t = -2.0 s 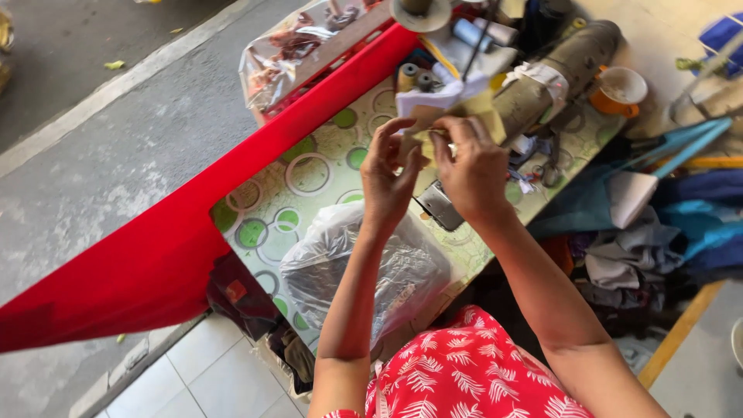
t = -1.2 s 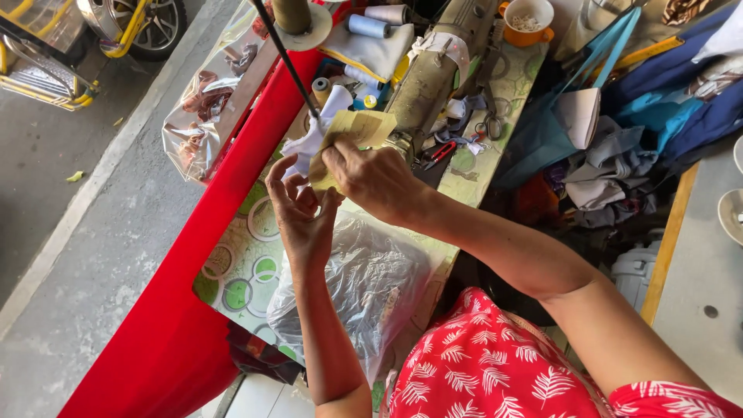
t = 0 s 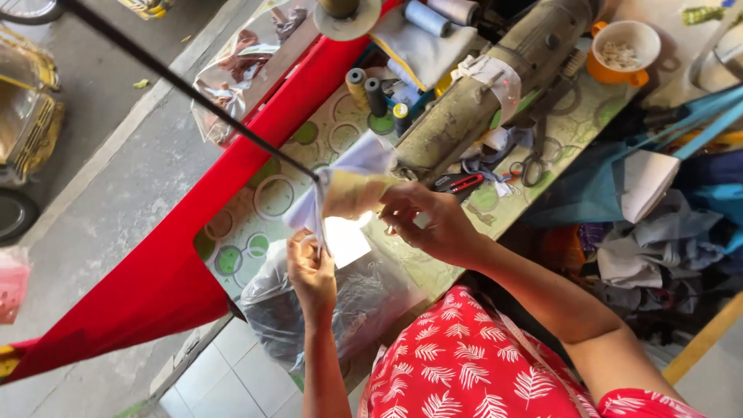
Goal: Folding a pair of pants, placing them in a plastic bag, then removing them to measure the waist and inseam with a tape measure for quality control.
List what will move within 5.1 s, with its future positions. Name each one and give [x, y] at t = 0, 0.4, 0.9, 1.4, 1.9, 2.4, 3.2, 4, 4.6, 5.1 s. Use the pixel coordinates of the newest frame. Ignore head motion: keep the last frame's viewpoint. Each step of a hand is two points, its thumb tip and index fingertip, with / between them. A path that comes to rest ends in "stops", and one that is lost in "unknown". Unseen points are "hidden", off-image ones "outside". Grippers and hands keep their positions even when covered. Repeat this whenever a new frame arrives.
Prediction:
small yellow paper note: [346, 242] [354, 272] [411, 268] [366, 201] [458, 181] [481, 127] [456, 105] [454, 107] [453, 112] [453, 113]
white cloth with yellow notes on a black cord: [339, 186] [325, 161] stops
left hand: [326, 250]/[312, 233] [336, 271]/[336, 267] [391, 262]/[392, 201] [348, 195]/[356, 182] [443, 177]/[452, 176] [466, 134]/[473, 134] [450, 123]/[453, 117] [452, 127]/[455, 119] [451, 131]/[453, 124] [449, 132]/[452, 125]
right hand: [389, 216]/[384, 200] [389, 222]/[402, 200] [401, 221]/[389, 189] [446, 143]/[446, 139] [543, 56]/[530, 63] [517, 65]/[512, 67] [533, 92]/[531, 98] [525, 100]/[528, 106] [523, 115]/[512, 120] [516, 116]/[520, 112]

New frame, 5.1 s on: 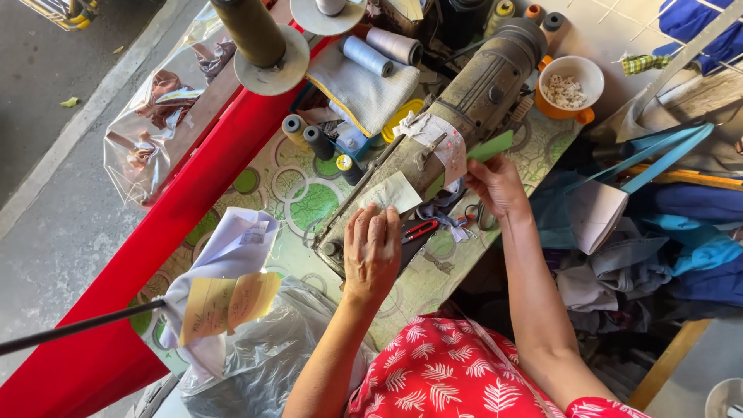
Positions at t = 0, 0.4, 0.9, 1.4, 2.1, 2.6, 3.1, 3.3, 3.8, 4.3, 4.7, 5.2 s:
small yellow paper note: [391, 196] [390, 196] [390, 197] [447, 229] hidden hidden hidden [490, 248] [390, 209] [388, 213] [380, 220] [367, 202]
white pen: hidden hidden hidden hidden hidden hidden [544, 133] [544, 135] [504, 135] [438, 197] [420, 214] [421, 175]
left hand: [389, 218]/[392, 209] [389, 218]/[390, 209] [389, 218]/[390, 209] [430, 240]/[435, 236] [445, 211]/[445, 204] [449, 213]/[447, 198] [463, 215]/[462, 216] [479, 239]/[486, 230] [376, 208]/[373, 201] [385, 229]/[378, 225] [370, 235]/[371, 234] [381, 223]/[378, 216]
right hand: [468, 162]/[471, 156] [477, 150]/[480, 154] [483, 153]/[484, 156] [471, 159]/[475, 158] [485, 146]/[494, 136] [477, 147]/[477, 148] [565, 128]/[565, 122] [560, 135]/[552, 128] [494, 132]/[494, 128] [408, 201]/[415, 206] [403, 210]/[398, 220] [410, 173]/[386, 178]

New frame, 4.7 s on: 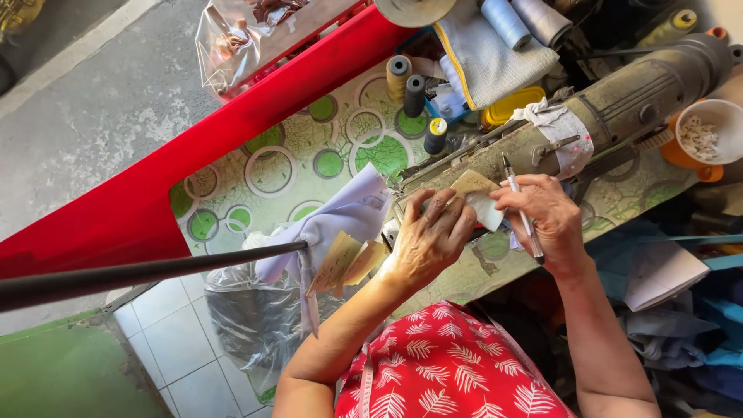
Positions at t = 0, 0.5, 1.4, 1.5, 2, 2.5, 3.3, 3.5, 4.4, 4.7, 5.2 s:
small yellow paper note: [478, 200] [475, 177] [465, 177] stops
white pen: [522, 210] [562, 171] [541, 171] [535, 176] [531, 170] stops
left hand: [466, 211]/[466, 210] [482, 203]/[479, 195] [467, 220]/[473, 199] stops
right hand: [504, 199]/[496, 207] [558, 165]/[511, 159] [478, 174]/[480, 176] [472, 182]/[476, 180] [474, 175]/[475, 175] [473, 177]/[472, 176] [473, 178]/[474, 177] [473, 177]/[474, 177] [476, 175]/[476, 174] stops

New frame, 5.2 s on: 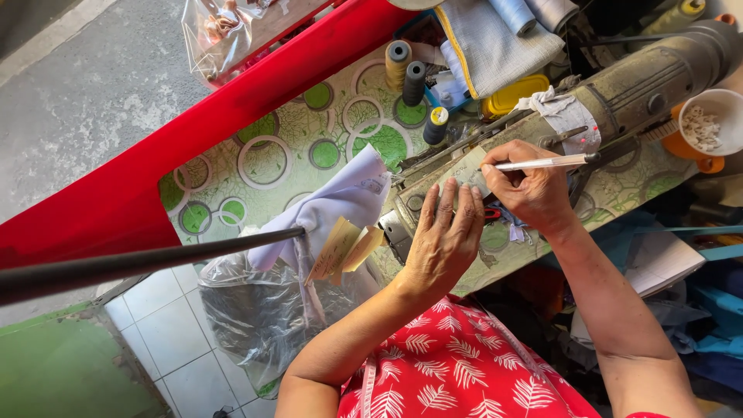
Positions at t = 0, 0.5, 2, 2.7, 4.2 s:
small yellow paper note: [464, 171] [465, 172] [465, 181] [474, 184] [282, 290]
white pen: [539, 163] [538, 162] [540, 162] [572, 232] hidden
left hand: [467, 219]/[477, 191] [468, 218]/[478, 190] [466, 223]/[472, 204] [466, 209]/[470, 199] [250, 236]/[249, 235]
right hand: [480, 163]/[482, 163] [481, 163]/[482, 161] [484, 163]/[486, 163] [528, 252]/[526, 239] [289, 286]/[285, 279]

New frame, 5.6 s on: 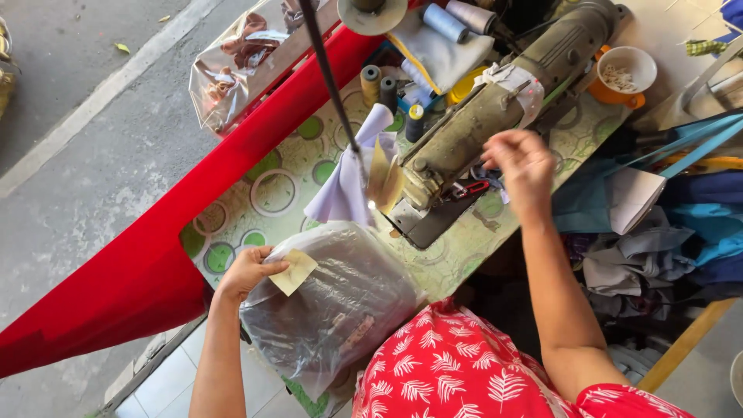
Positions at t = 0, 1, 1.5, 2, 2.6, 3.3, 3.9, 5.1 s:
right hand: [492, 141]/[493, 138] [533, 109]/[536, 108] [535, 110]/[539, 107] [533, 111]/[539, 110] [537, 113]/[548, 109] [533, 109]/[537, 108] [539, 115]/[544, 112] [319, 257]/[321, 251]

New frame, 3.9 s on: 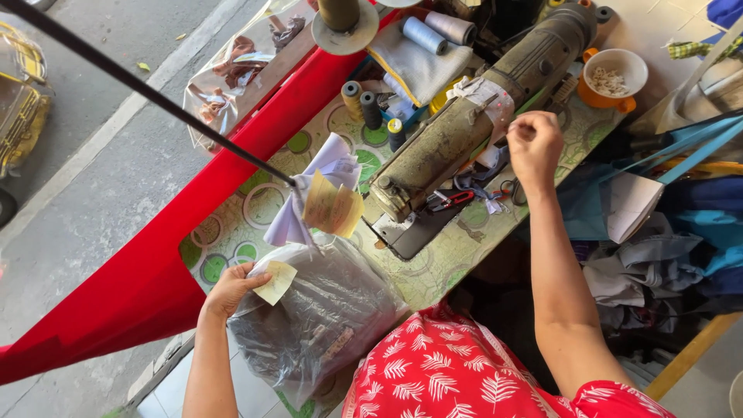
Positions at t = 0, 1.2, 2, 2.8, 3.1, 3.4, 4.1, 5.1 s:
small yellow paper note: [275, 281] [286, 275] [275, 284] [276, 286] [277, 284] [283, 282] [274, 282] outside
plastic bag with folded dark pants: [316, 313] [310, 311] [296, 315] [299, 313] [300, 313] [303, 313] [294, 311] outside
left hand: [275, 277]/[271, 269] [281, 272]/[277, 263] [275, 273]/[273, 267] [272, 280]/[273, 270] [270, 278]/[278, 269] [281, 272]/[285, 265] [226, 306]/[204, 307] outside
right hand: [512, 129]/[515, 126] [294, 275]/[296, 270] [272, 272]/[272, 272] [276, 272]/[271, 273] [274, 272]/[270, 274] [277, 271]/[273, 273] [329, 286]/[322, 250] [293, 346]/[290, 334]

